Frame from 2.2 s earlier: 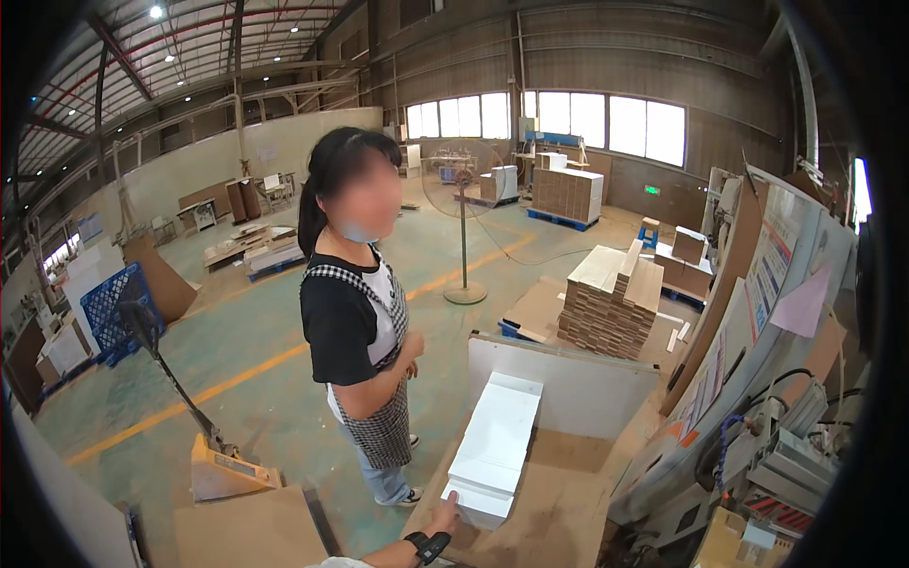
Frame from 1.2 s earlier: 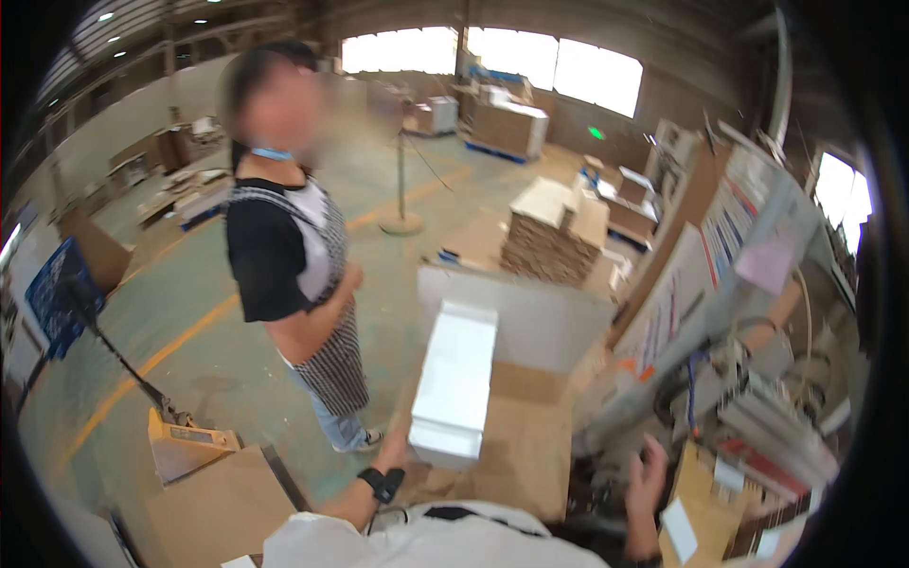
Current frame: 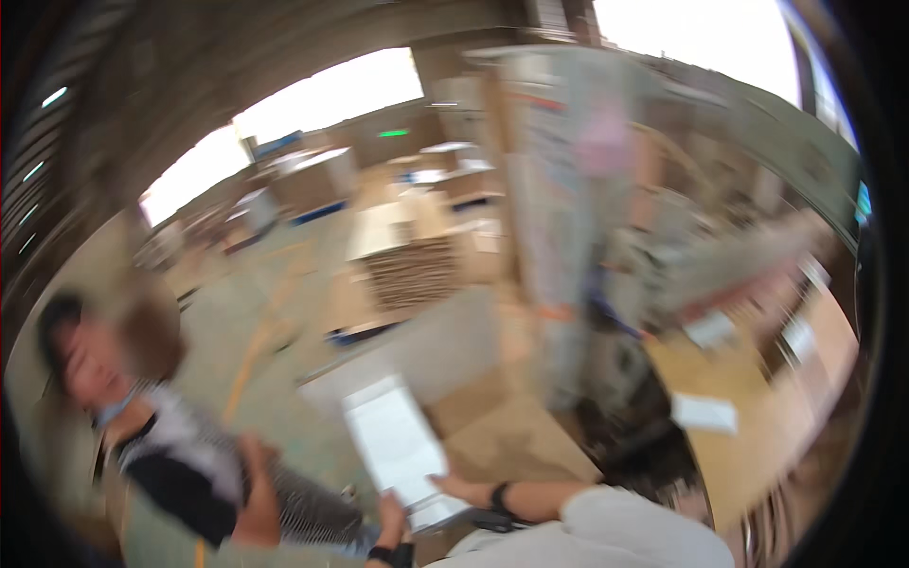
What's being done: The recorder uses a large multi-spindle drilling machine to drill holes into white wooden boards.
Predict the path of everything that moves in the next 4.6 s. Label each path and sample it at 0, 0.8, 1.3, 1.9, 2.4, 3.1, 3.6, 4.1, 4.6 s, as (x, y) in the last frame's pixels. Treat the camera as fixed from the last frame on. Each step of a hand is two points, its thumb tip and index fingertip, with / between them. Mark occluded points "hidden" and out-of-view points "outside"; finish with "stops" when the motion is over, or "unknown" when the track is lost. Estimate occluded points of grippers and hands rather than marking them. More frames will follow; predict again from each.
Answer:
left hand: (387, 502)/(384, 500) (395, 489)/(387, 492) (398, 514)/(411, 510) (407, 511)/(418, 506) (409, 515)/(419, 510) (402, 516)/(415, 512) unknown
right hand: (414, 480)/(424, 465) (434, 472)/(437, 447) (462, 487)/(461, 480) (459, 495)/(459, 492) (464, 500)/(463, 495) (459, 495)/(458, 489) (474, 499)/(471, 496) (477, 502)/(474, 501) (471, 491)/(469, 489)

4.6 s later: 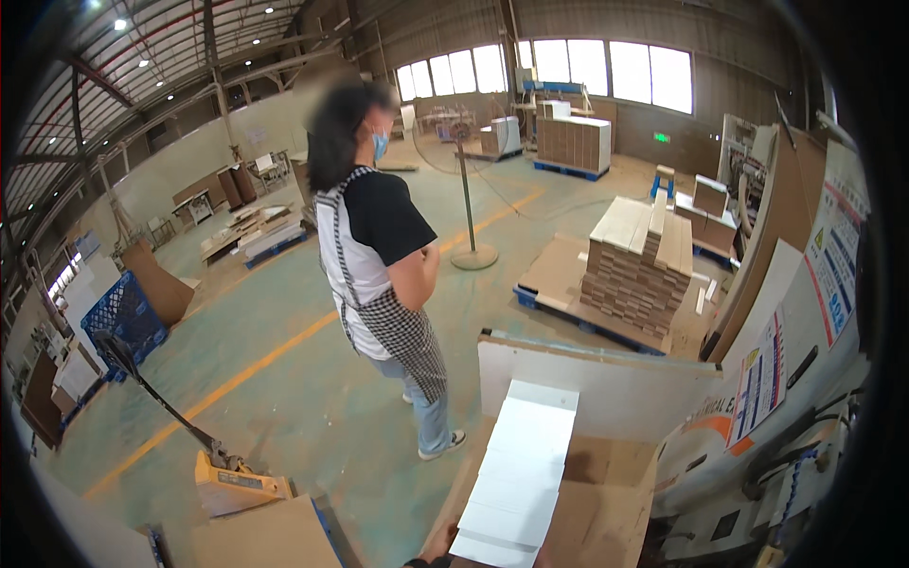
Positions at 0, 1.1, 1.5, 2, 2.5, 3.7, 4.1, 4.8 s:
left hand: (456, 523)/(466, 526) (509, 544)/(512, 552) (522, 530)/(525, 543) (521, 524)/(527, 539) (520, 533)/(524, 548) (517, 527)/(510, 537) (498, 529)/(490, 531) (475, 527)/(464, 519)
right hand: (538, 544)/(536, 538) (646, 527)/(644, 519) unknown

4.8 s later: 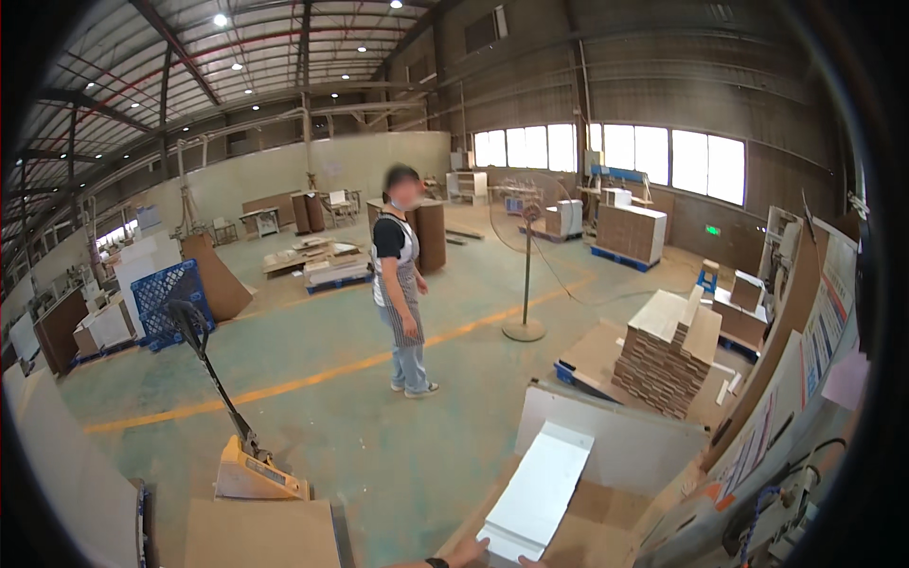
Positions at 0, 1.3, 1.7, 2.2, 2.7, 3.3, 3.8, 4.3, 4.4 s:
left hand: (487, 537)/(478, 532) (478, 536)/(466, 533) (489, 540)/(479, 539) (496, 538)/(497, 543) (484, 533)/(485, 545) outside outside outside outside
right hand: (518, 556)/(514, 557) (520, 547)/(517, 555) (526, 550)/(522, 559) (510, 558)/outside (517, 567)/outside unknown

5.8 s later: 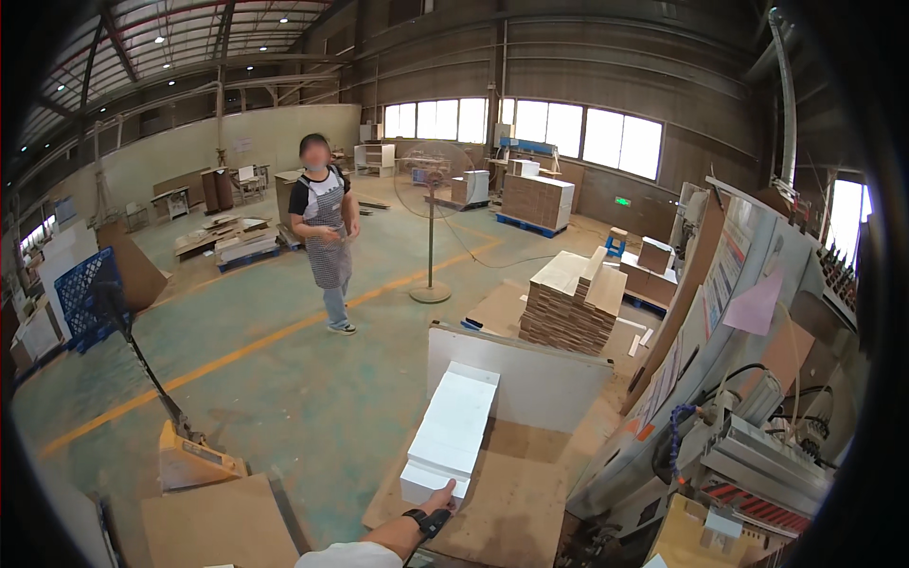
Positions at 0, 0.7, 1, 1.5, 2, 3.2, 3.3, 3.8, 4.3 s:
left hand: (454, 479)/(454, 497) (457, 481)/(457, 498) (455, 478)/(457, 498) (453, 478)/(459, 499) (452, 478)/(457, 501) (423, 481)/(409, 479) (423, 482)/(408, 480) (424, 483)/(417, 487) (427, 485)/(431, 484)

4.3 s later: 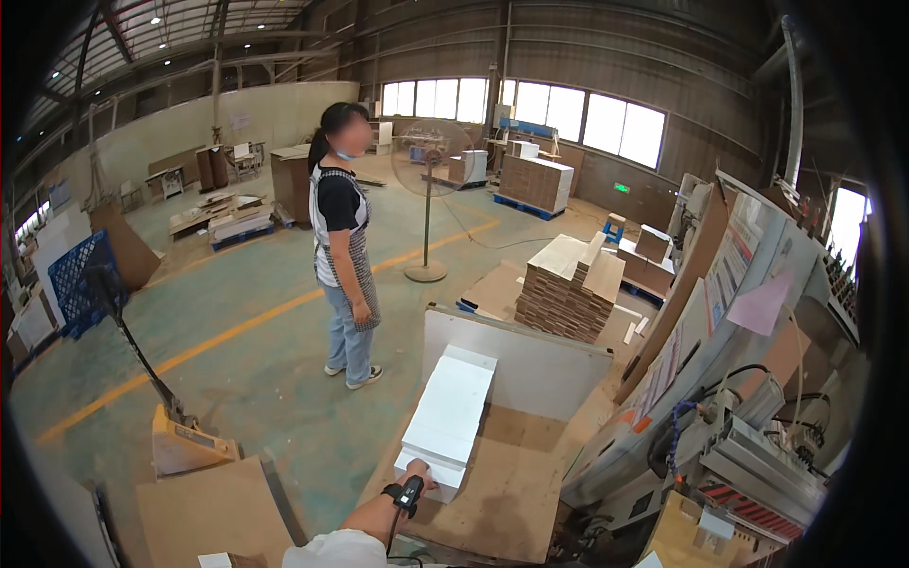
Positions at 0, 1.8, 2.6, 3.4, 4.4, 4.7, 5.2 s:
small white wooden board: (716, 524) (705, 518) outside (471, 547) (378, 532) (389, 543) (376, 540)
small white wooden board: (649, 561) outside hidden outside (702, 541) (709, 526) (703, 525)
left hand: (421, 469)/(425, 469) (719, 555)/(722, 553) outside/(648, 552) (480, 547)/(478, 545) (367, 548)/(353, 532) (372, 557)/(364, 544) (342, 550)/(366, 552)

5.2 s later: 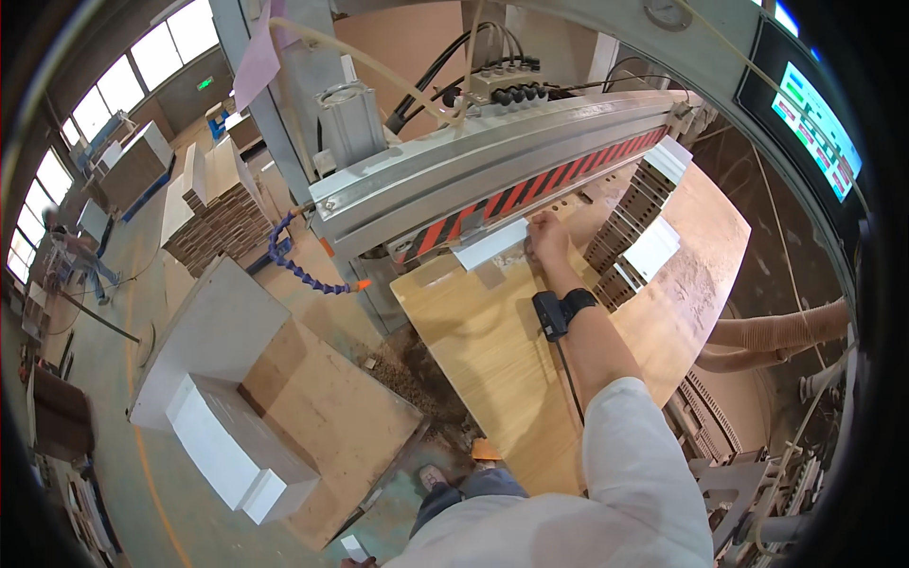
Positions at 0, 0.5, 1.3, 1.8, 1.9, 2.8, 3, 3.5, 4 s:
small white wooden board: (354, 548) (319, 512) (254, 493) (259, 506) stops
small white wooden board: (652, 248) (652, 248) (652, 248) (652, 248) (652, 248) (625, 246) (636, 287) (658, 339) (642, 382)
left hand: outside/(369, 556) (341, 529)/(315, 519) (275, 506)/(267, 489) (290, 484)/(289, 475) (285, 478)/(286, 472) (429, 397)/(429, 377) (490, 331)/(491, 311) (536, 251)/(535, 248) (535, 249)/(535, 243)
right hand: (531, 226)/(536, 224) (514, 257)/(509, 262) (560, 262)/(561, 265) (554, 274)/(554, 272) (586, 277)/(583, 267) (655, 245)/(664, 241) (673, 284)/(681, 271) (683, 345)/(697, 326) (684, 372)/(685, 356)

